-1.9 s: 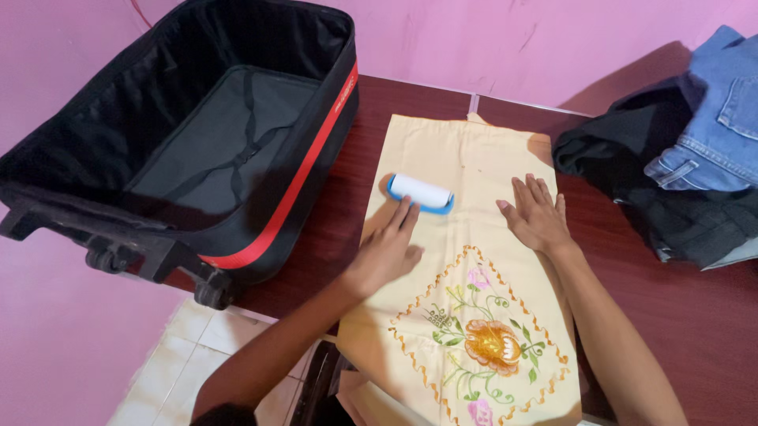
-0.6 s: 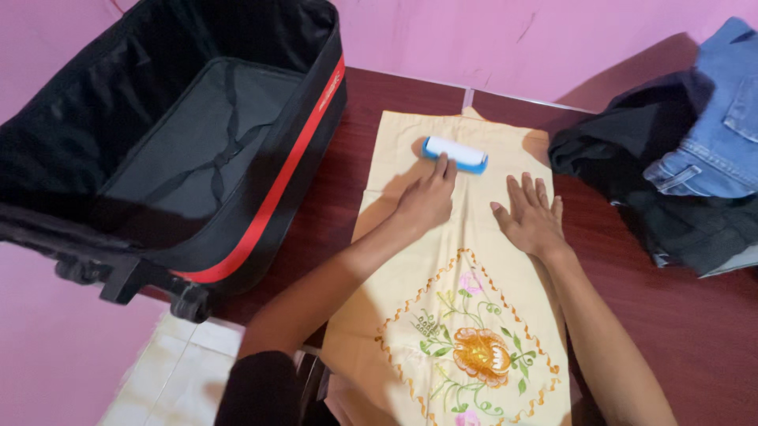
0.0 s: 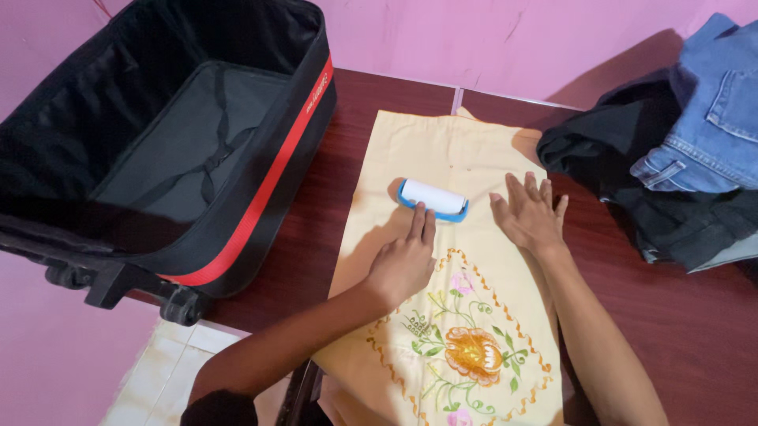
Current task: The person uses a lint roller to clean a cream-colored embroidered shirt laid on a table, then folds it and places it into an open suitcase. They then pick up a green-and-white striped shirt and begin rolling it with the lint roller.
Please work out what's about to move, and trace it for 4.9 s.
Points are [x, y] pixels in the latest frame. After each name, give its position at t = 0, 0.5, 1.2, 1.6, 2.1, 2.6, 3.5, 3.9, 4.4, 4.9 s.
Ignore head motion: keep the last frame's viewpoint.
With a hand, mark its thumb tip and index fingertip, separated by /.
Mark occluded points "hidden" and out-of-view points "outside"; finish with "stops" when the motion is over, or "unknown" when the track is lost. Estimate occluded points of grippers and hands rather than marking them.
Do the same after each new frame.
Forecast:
blue lint roller with white roll: [431, 202] [460, 138] [443, 187] [468, 141] [447, 185] [434, 188] [548, 194] [536, 202] [530, 181] [508, 179]
left hand: [427, 260]/[424, 211] [452, 185]/[457, 146] [444, 243]/[438, 194] [464, 196]/[464, 150] [451, 233]/[440, 188] [409, 155]/[415, 143] [422, 178]/[406, 147] stops
right hand: [494, 200]/[512, 175] [497, 199]/[516, 174] [496, 201]/[513, 173] [500, 202]/[517, 173] [489, 206]/[508, 161] [443, 234]/[426, 208] [576, 160]/[646, 135] [545, 197]/[562, 142] [533, 182]/[546, 141] [519, 166]/[517, 129]

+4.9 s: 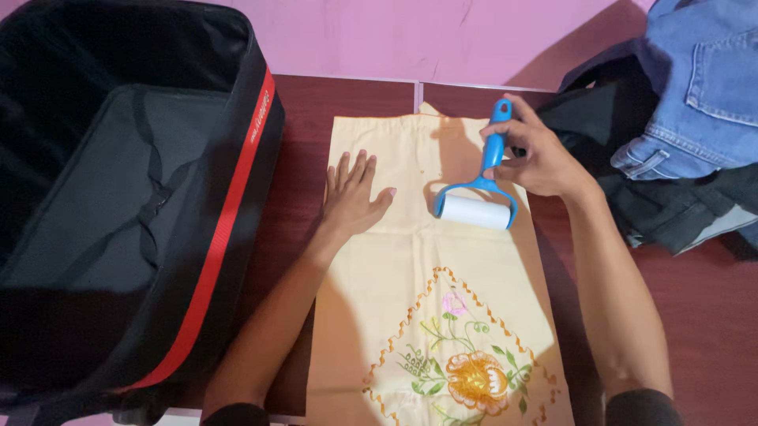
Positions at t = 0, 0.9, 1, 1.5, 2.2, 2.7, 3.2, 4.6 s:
blue lint roller with white roll: [482, 187] [482, 133] [470, 149] [469, 141] [522, 217] [566, 266] [510, 279] [522, 262]
left hand: [391, 191]/[370, 156] [390, 190]/[369, 154] [390, 191]/[369, 154] [390, 189]/[369, 153] [400, 195]/[389, 164] [469, 284]/[461, 231] [434, 311]/[427, 253] [404, 295]/[392, 244]
right hand: [492, 171]/[486, 133] [483, 128]/[482, 94] [480, 132]/[479, 100] [475, 135]/[475, 104] [527, 204]/[538, 167] [579, 252]/[621, 224] [513, 273]/[553, 234] [536, 256]/[573, 222]

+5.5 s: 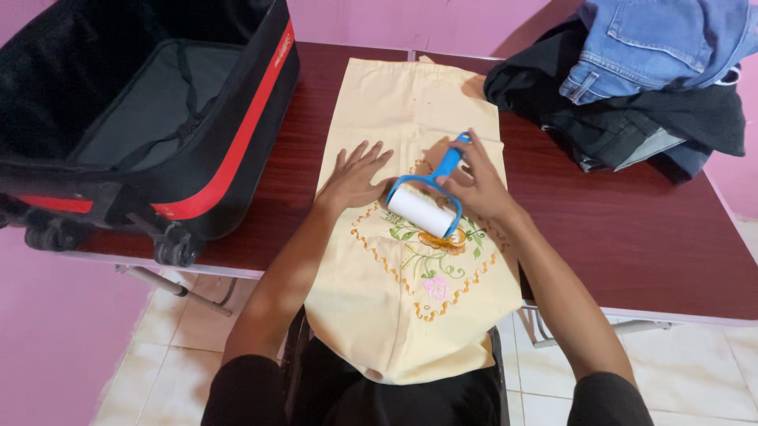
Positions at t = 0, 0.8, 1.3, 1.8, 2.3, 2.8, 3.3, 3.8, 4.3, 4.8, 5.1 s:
blue lint roller with white roll: [431, 189] [437, 185] [448, 192] [484, 173] [463, 188] [415, 196] [460, 155] [433, 141] [394, 177] [440, 178] [471, 172]
left hand: [395, 183]/[390, 149] [396, 183]/[390, 151] [398, 183]/[389, 150] [396, 182]/[387, 150] [398, 183]/[390, 151] [356, 160]/[354, 139] [358, 159]/[356, 138] [351, 166]/[352, 140] stops
right hand: [445, 181]/[456, 144] [450, 178]/[461, 141] [459, 184]/[466, 150] [490, 167]/[502, 130] [475, 179]/[479, 147] [433, 188]/[438, 150] [472, 152]/[500, 119] [436, 152]/[455, 103] [404, 185]/[413, 135] [460, 182]/[467, 138] [483, 173]/[495, 128]

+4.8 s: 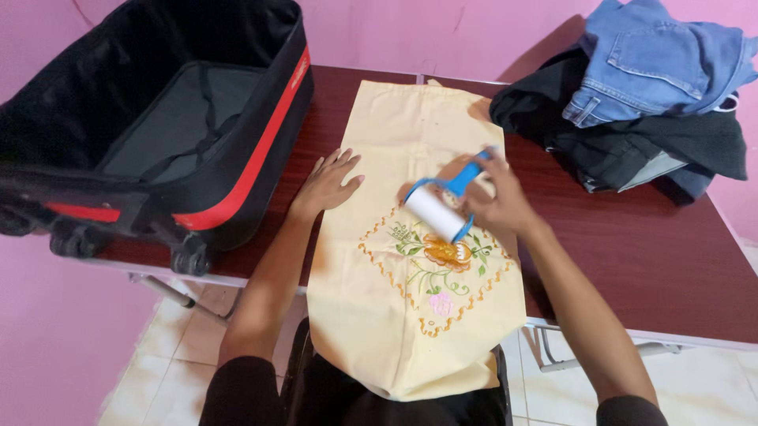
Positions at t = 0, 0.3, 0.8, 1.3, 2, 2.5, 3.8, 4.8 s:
blue lint roller with white roll: [448, 196] [479, 192] [475, 212] [498, 227] [515, 188] [515, 184] [478, 192] [486, 183]
cream embroidered cloth: [417, 232] [417, 232] [417, 232] [417, 232] [427, 215] [428, 205] stops
left hand: [361, 178]/[358, 156] [360, 180]/[358, 157] [359, 181]/[356, 158] [425, 195]/[431, 168] [457, 218]/[459, 186] [458, 191]/[460, 167] [405, 209]/[400, 167] [378, 190]/[374, 165]
right hand: [468, 201]/[475, 159] [491, 193]/[503, 150] [484, 200]/[490, 173] [510, 216]/[512, 188] [525, 180]/[540, 159] [530, 170]/[548, 146] [487, 179]/[499, 153] [497, 170]/[517, 148]

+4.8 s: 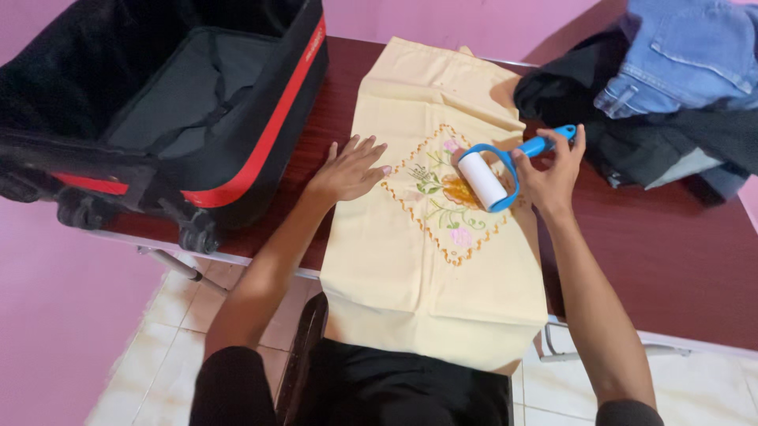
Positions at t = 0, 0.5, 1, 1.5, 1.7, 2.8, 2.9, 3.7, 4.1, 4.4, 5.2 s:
blue lint roller with white roll: [500, 168] [455, 145] [433, 146] [529, 146] [488, 181] [432, 137] [436, 138] [490, 156] [483, 180] [492, 183] [471, 204]
cream embroidered cloth: [438, 195] [438, 195] [438, 195] [438, 195] [438, 195] [438, 195] [438, 195] [438, 195] [438, 195] [433, 189] [435, 170]
left hand: [385, 172]/[382, 145] [352, 166]/[354, 132] [361, 166]/[362, 136] [369, 176]/[362, 147] [385, 173]/[376, 145] [361, 160]/[357, 132] [361, 160]/[357, 131] [366, 157]/[360, 128] [421, 179]/[430, 152] [433, 189]/[444, 161] [432, 164]/[443, 142]
right hand: [513, 154]/[536, 131] [464, 131]/[479, 106] [444, 130]/[453, 107] [546, 136]/[569, 115] [503, 167]/[520, 140] [434, 124]/[440, 98] [439, 118]/[449, 91] [506, 142]/[526, 122] [496, 169]/[510, 138] [502, 169]/[517, 140] [486, 191]/[491, 161]

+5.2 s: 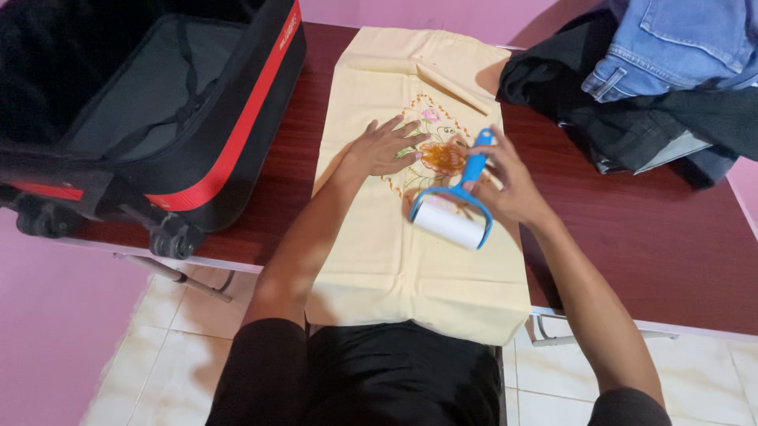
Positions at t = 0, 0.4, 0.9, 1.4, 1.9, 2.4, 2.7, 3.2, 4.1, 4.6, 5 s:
blue lint roller with white roll: [457, 199] [477, 184] [519, 158] [484, 167] [420, 192] [390, 199] [484, 148] [471, 192] [483, 201] [469, 200] [464, 196]
cream embroidered cloth: [419, 166] [421, 167] [432, 155] [424, 162] stops
left hand: [417, 158]/[427, 135] [410, 175]/[423, 152] [424, 163]/[437, 144] [372, 167]/[376, 134] [347, 160]/[347, 130] [346, 160]/[345, 130] unknown
right hand: [472, 186]/[476, 154] [490, 169]/[500, 139] [531, 142]/[551, 121] [494, 155]/[506, 127] [430, 182]/[430, 153] [399, 191]/[399, 157] [497, 136]/[518, 112] [484, 182]/[489, 148] [496, 185]/[504, 155] [482, 186]/[486, 156] [481, 178]/[491, 146]

